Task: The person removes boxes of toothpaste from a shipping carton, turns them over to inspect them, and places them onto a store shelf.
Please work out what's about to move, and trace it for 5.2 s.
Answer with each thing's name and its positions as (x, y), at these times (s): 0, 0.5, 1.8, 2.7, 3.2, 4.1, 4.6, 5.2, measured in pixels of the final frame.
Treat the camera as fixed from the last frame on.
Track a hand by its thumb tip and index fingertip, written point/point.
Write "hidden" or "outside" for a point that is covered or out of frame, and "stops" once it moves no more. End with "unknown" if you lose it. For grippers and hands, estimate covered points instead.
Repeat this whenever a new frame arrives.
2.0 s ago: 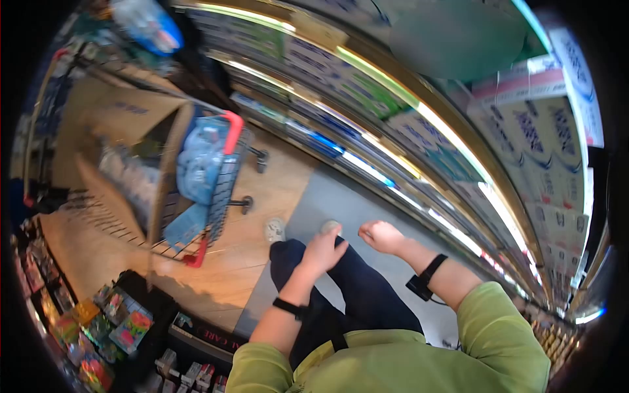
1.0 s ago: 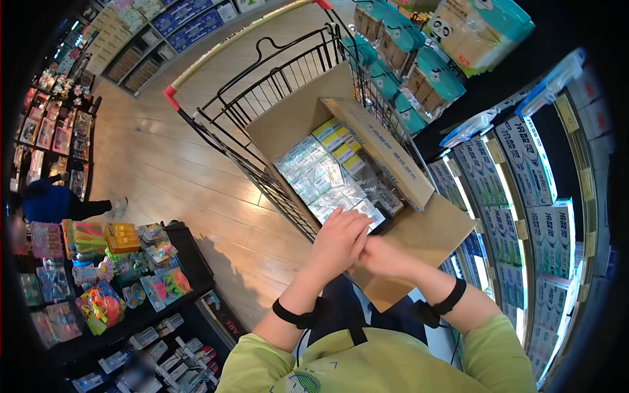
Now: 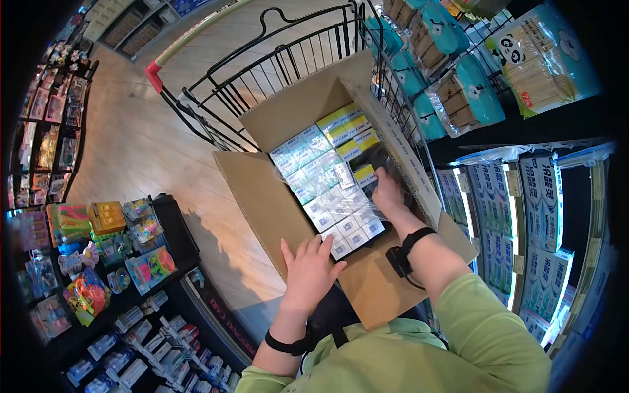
open cardboard shipping carton: (334, 187) (338, 190) (392, 222) (318, 185) (317, 180) (343, 181) (336, 161) (336, 161)
shrink-wrapped yellow and white toothpaste multipack: (343, 124) (343, 124) (343, 124) (343, 124) (349, 125) (378, 148) (441, 342) outside
yellow and white toothpaste box: (367, 178) (368, 181) (414, 277) (325, 220) stops
left hand: (342, 264)/(329, 238) (342, 262)/(329, 236) (400, 327)/(407, 302) (326, 279)/(322, 252) (325, 277)/(321, 250) (337, 266)/(334, 247) (397, 339)/(404, 292) outside/(449, 380)
right hand: (377, 189)/(379, 170) (376, 188)/(375, 171) (421, 297)/(448, 256) (355, 160)/(356, 154) (346, 138)/(333, 123) (413, 170)/(391, 118) (513, 352)/(508, 310) (501, 392)/(490, 379)

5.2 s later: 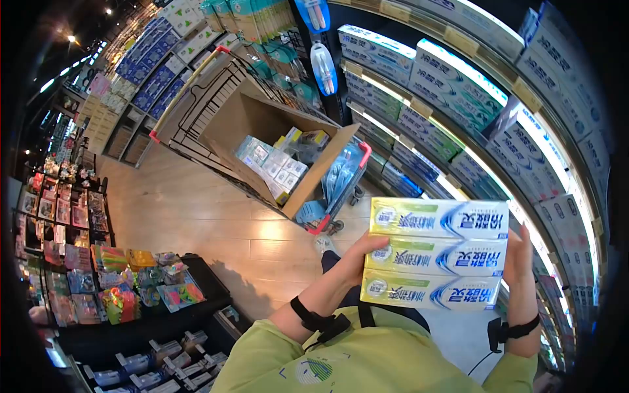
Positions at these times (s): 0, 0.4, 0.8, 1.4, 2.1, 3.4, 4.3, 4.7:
shrink-wrapped yellow and white toothpaste multipack: (435, 253) (470, 235) (440, 243) (405, 242) (402, 247) (265, 235) (440, 243) (447, 232)
yellow and white toothpaste box: hidden hidden hidden hidden (457, 199) (272, 161) (284, 161) (284, 161)
left hand: (386, 239)/(401, 231) (431, 269)/(439, 252) (409, 267)/(408, 209) (389, 255)/(386, 229) (381, 253)/(376, 241) (226, 262)/(242, 241) (415, 234)/(406, 212) (425, 239)/(427, 208)
right hand: (524, 219)/(490, 216) (509, 261)/(491, 240) (451, 272)/(469, 230) (413, 247)/(410, 218) (459, 213)/(465, 203) (275, 181)/(276, 172) (469, 263)/(462, 246) (460, 257)/(464, 244)

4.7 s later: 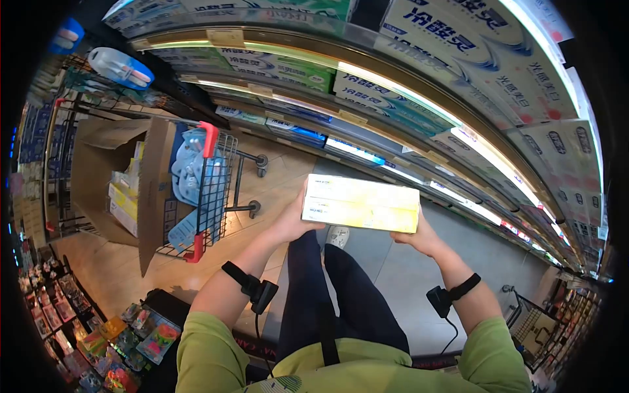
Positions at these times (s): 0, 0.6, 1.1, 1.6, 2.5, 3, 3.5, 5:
shrink-wrapped yellow and white toothpaste multipack: (361, 203) (367, 158) (368, 152) (369, 148) (372, 145) (371, 141) (371, 137) hidden
left hand: (325, 228)/(315, 179) (340, 175)/(329, 141) (340, 158)/(332, 125) (338, 157)/(331, 124) (347, 136)/(338, 122) (351, 127)/(342, 124) (348, 128)/(337, 118) (329, 240)/(329, 230)
right hand: (392, 236)/(398, 207) (405, 183)/(405, 176) (405, 177)/(409, 165) (404, 176)/(412, 164) (409, 158)/(406, 152) (412, 153)/(406, 151) (413, 150)/(417, 145) (373, 187)/(369, 197)

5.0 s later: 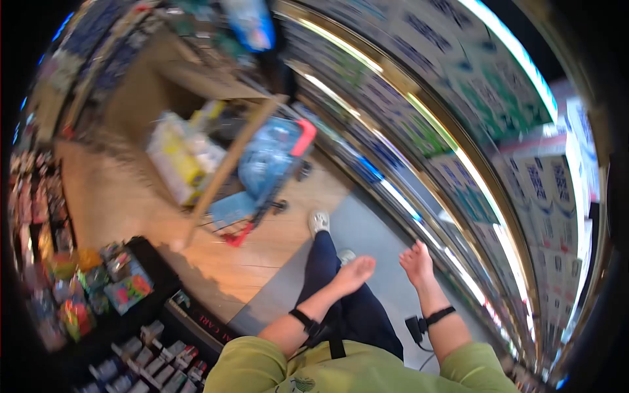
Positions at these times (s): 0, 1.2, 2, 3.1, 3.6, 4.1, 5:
open cardboard shipping carton: (187, 138) (172, 141) (188, 141) stops
yellow and white toothpaste box: (183, 157) (174, 148) (175, 219) (424, 209) (425, 194) stops
left hand: (373, 272)/(373, 263) (119, 196)/(119, 201) (109, 171)/(131, 148) (402, 201)/(400, 183) (405, 195)/(405, 169) (418, 198)/(411, 173) (421, 196)/(420, 173)
right hand: (419, 241)/(412, 248) (178, 182)/(189, 154) (224, 300)/(238, 205) (440, 235)/(447, 227) (442, 216)/(448, 213) (447, 212)/(444, 207) (458, 202)/(451, 195)

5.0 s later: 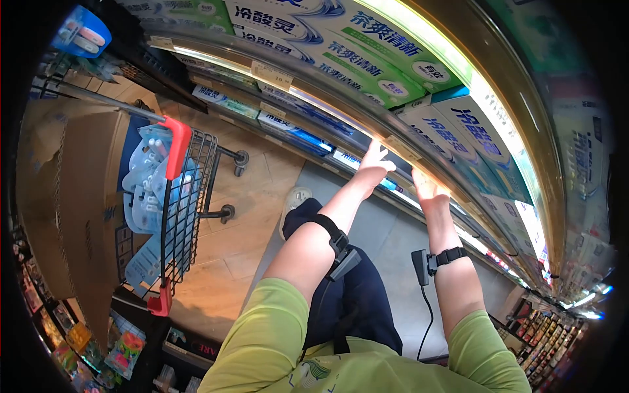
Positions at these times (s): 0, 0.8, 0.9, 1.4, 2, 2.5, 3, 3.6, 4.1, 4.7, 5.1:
open cardboard shipping carton: (77, 216) (77, 216) (77, 216) (70, 204) (67, 197) stops
yellow and white toothpaste box: (68, 244) (68, 244) (68, 244) (68, 244) (37, 274) hidden hidden hidden outside (394, 186) (391, 164)
left hand: (393, 168)/(383, 132) outside outside (48, 302)/(46, 295) unknown
right hand: (448, 164)/(435, 154) (191, 353)/(205, 363) (102, 364)/(116, 372) (73, 266)/(74, 244) (48, 297)/(48, 263) unknown

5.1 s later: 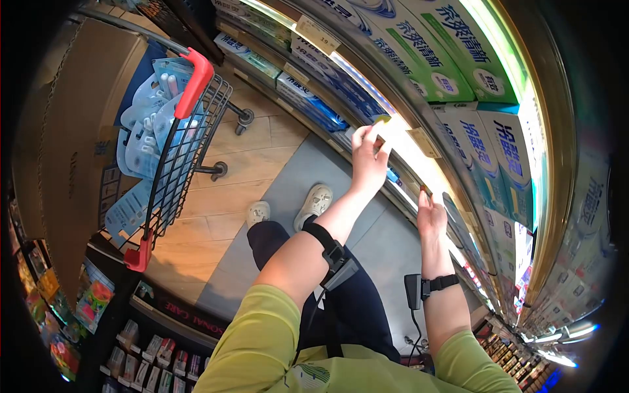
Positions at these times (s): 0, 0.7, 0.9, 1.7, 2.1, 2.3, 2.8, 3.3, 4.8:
yellow and white toothpaste box: (408, 155) (420, 154) (418, 153) (411, 146) (411, 146) (411, 146) (411, 146) (411, 146) (405, 140)
white and teal toothpaste box: hidden hidden hidden (444, 203) (444, 203) (444, 203) (444, 203) (448, 186) (344, 221)
left hand: (388, 144)/(381, 124) (412, 157)/(404, 118) (415, 153)/(404, 118) (388, 194)/(385, 164) (293, 265)/(298, 240) (263, 306)/(273, 285) (307, 289)/(318, 273) (355, 244)/(359, 226) (342, 215)/(336, 207)
right hand: (436, 194)/(434, 187) (455, 174)/(447, 166) (457, 168)/(448, 158) (427, 200)/(415, 194) (365, 229)/(359, 223) (350, 240)/(345, 233) (414, 180)/(433, 169) (422, 159)/(436, 156) (409, 154)/(416, 153)

